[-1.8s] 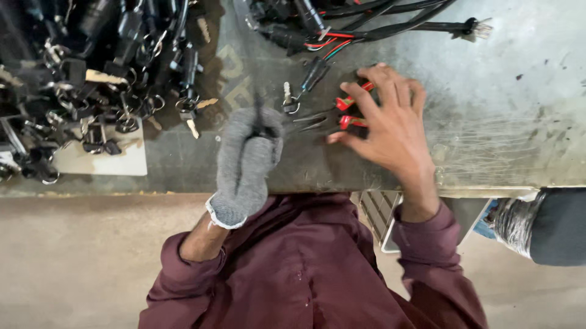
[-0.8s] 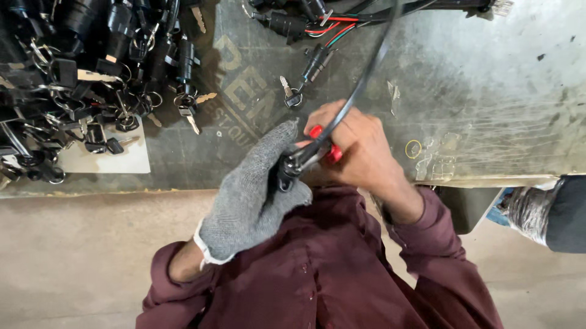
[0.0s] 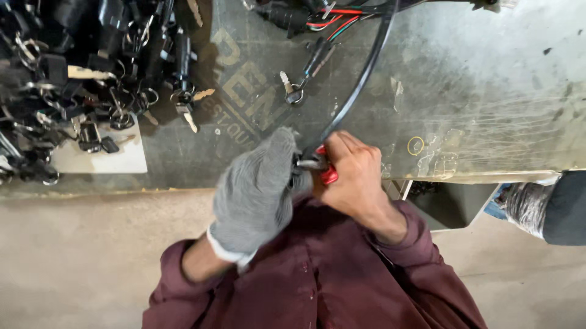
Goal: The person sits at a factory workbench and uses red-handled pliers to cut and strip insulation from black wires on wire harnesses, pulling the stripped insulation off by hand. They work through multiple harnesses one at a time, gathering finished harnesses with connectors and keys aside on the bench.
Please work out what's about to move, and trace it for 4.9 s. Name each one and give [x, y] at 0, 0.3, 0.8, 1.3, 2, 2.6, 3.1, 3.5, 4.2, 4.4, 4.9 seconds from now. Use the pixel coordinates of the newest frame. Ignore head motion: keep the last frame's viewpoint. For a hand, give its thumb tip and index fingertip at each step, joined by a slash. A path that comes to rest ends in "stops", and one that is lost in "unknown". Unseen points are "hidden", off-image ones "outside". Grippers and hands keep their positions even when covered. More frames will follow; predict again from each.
red-handled pliers: [324, 166] [323, 164] [333, 111] [356, 84] stops
black ignition switch wire harness: [334, 123] [350, 179] [204, 141] hidden hidden hidden hidden hidden hidden hidden hidden
black ignition switch wire harness: hidden hidden hidden hidden [415, 124] [280, 156] [308, 156] [318, 144] [318, 146] [317, 150] [334, 165]
left hand: [297, 181]/[283, 136] [306, 220]/[317, 157] [239, 153]/[199, 113] [284, 104]/[262, 43] [301, 156]/[308, 130] [261, 171]/[265, 167] [209, 140]/[233, 106] [231, 132]/[241, 88] [275, 123]/[289, 91] [292, 142]/[291, 106] [293, 177]/[297, 131]
right hand: [306, 162]/[321, 145] [295, 168]/[314, 149] [319, 132]/[341, 102] outside [392, 146]/[367, 161] [298, 170]/[320, 179] [315, 159]/[318, 164] [318, 147]/[322, 149] [285, 130]/[319, 144] [288, 139]/[311, 138] [305, 160]/[325, 159]

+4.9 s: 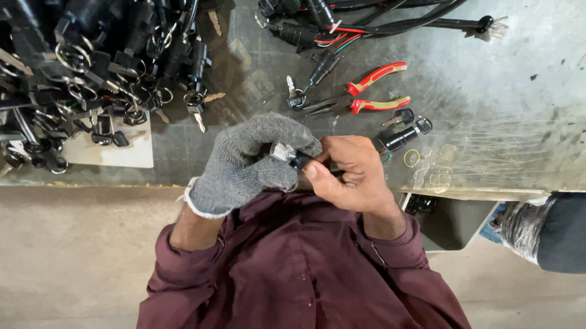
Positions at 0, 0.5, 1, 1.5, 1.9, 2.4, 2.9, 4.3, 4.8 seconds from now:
black ignition switch wire harness: [334, 170] [329, 168] [326, 174] [327, 170] [321, 170] [324, 172] [324, 168] [360, 172] [366, 140]
left hand: [295, 177]/[302, 135] [299, 162]/[294, 132] [284, 152]/[283, 135] [264, 135]/[278, 133] [276, 154]/[283, 134] [290, 156]/[285, 141] [280, 154]/[275, 132] [332, 197]/[341, 195] [298, 179]/[303, 167]
right hand: [306, 166]/[325, 166] [298, 162]/[306, 153] [291, 165]/[299, 150] [290, 157]/[293, 148] [292, 158]/[303, 149] [295, 160]/[308, 155] [299, 161]/[312, 145] [436, 116]/[415, 108] [581, 37]/[502, 41]

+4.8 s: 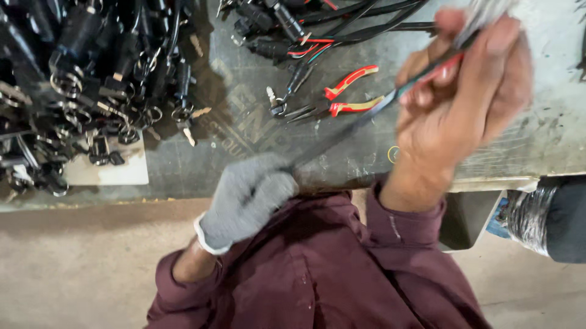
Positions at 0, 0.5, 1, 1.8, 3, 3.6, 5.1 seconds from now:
red-handled pliers: [336, 101] [336, 101] [336, 101] [336, 101] [336, 101] [327, 151] [316, 160]
black ignition switch wire harness: [339, 135] [212, 153] [223, 159] [239, 125] [255, 103] [316, 121] [308, 116]
left hand: [284, 181]/[290, 170] [276, 160]/[269, 144] [285, 170]/[256, 123] [282, 155]/[264, 136] [265, 137]/[269, 116] [274, 176]/[287, 153] [276, 172]/[271, 136]
right hand: [498, 23]/[439, 34] [290, 174]/[287, 146] [292, 167]/[288, 145] [293, 162]/[288, 141] [271, 186]/[284, 131] [306, 150]/[306, 139] [307, 164]/[316, 148]

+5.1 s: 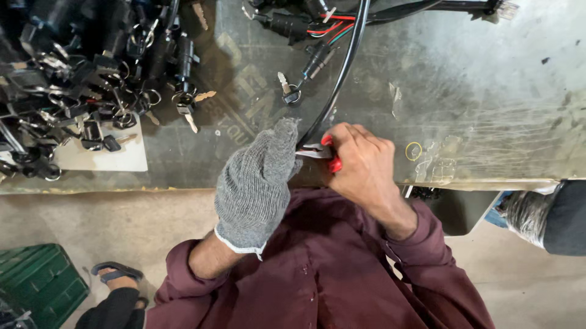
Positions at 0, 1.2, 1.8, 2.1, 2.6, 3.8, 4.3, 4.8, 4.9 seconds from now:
red-handled pliers: [330, 153] [360, 88] stops
black ignition switch wire harness: [317, 7] [317, 7] [337, 141] [275, 175] [268, 175] [240, 171] [213, 154] [228, 152] [230, 129]
right hand: [319, 157]/[331, 142] [357, 41]/[360, 9] [372, 121]/[371, 104] [309, 209]/[303, 203] [314, 195]/[324, 176] [310, 159]/[312, 128] [311, 162]/[310, 136] [319, 166]/[314, 152] [316, 161]/[310, 151]

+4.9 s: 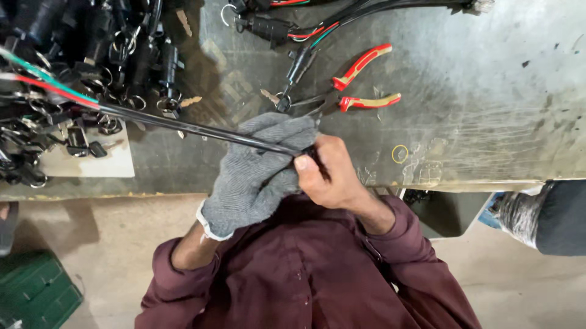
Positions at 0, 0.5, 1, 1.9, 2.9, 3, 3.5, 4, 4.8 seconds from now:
red-handled pliers: [345, 92] [345, 92] [350, 97] [307, 158] [310, 164] [308, 168] [309, 151] [343, 96] [343, 96]
black ignition switch wire harness: [215, 133] [225, 101] [263, 92] [320, 124] [313, 109] [313, 114] [290, 143] hidden hidden
black ignition switch wire harness: [311, 47] [311, 47] [311, 47] [311, 47] [311, 47] [311, 47] [311, 47] [311, 47] [261, 176]
left hand: [302, 184]/[308, 148] [288, 171]/[290, 156] [267, 155]/[273, 136] [275, 199]/[258, 140] [266, 176]/[265, 142] [276, 183]/[267, 136] [278, 186]/[261, 130] [212, 116]/[162, 53] [273, 154]/[287, 153]
right hand: [303, 165]/[298, 154] [296, 170]/[287, 140] [339, 114]/[359, 85] [285, 151]/[300, 135] [299, 171]/[308, 151] [286, 168]/[303, 153] [292, 147]/[308, 125] [344, 39]/[328, 14] [237, 224]/[237, 223]

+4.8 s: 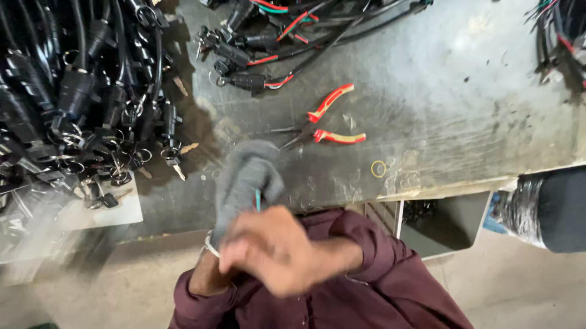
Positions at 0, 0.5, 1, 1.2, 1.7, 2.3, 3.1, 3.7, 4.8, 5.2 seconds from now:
red-handled pliers: [319, 126] [319, 126] [319, 126] [319, 126] [319, 126] [319, 126] [319, 126] [322, 130] [296, 179] [304, 185]
black ignition switch wire harness: [256, 203] [244, 198] [361, 215] [302, 164] [204, 198] [246, 116] [230, 135] [234, 128] [289, 141] [299, 139]
left hand: [265, 182]/[277, 181] [237, 203]/[251, 209] [330, 247]/[331, 234] [268, 204]/[296, 187] [281, 193]/[270, 179] [295, 192]/[281, 166] [286, 195]/[288, 184] [238, 168]/[253, 160] [288, 208]/[260, 170] [282, 204]/[261, 175]
right hand: [238, 242]/[238, 242] [268, 207]/[277, 183] [493, 210]/[437, 195] [368, 163]/[331, 137] [291, 185]/[283, 164] [300, 175]/[292, 164] [290, 198]/[275, 170] [311, 148]/[332, 120] [289, 186]/[292, 166] [296, 192]/[307, 175]

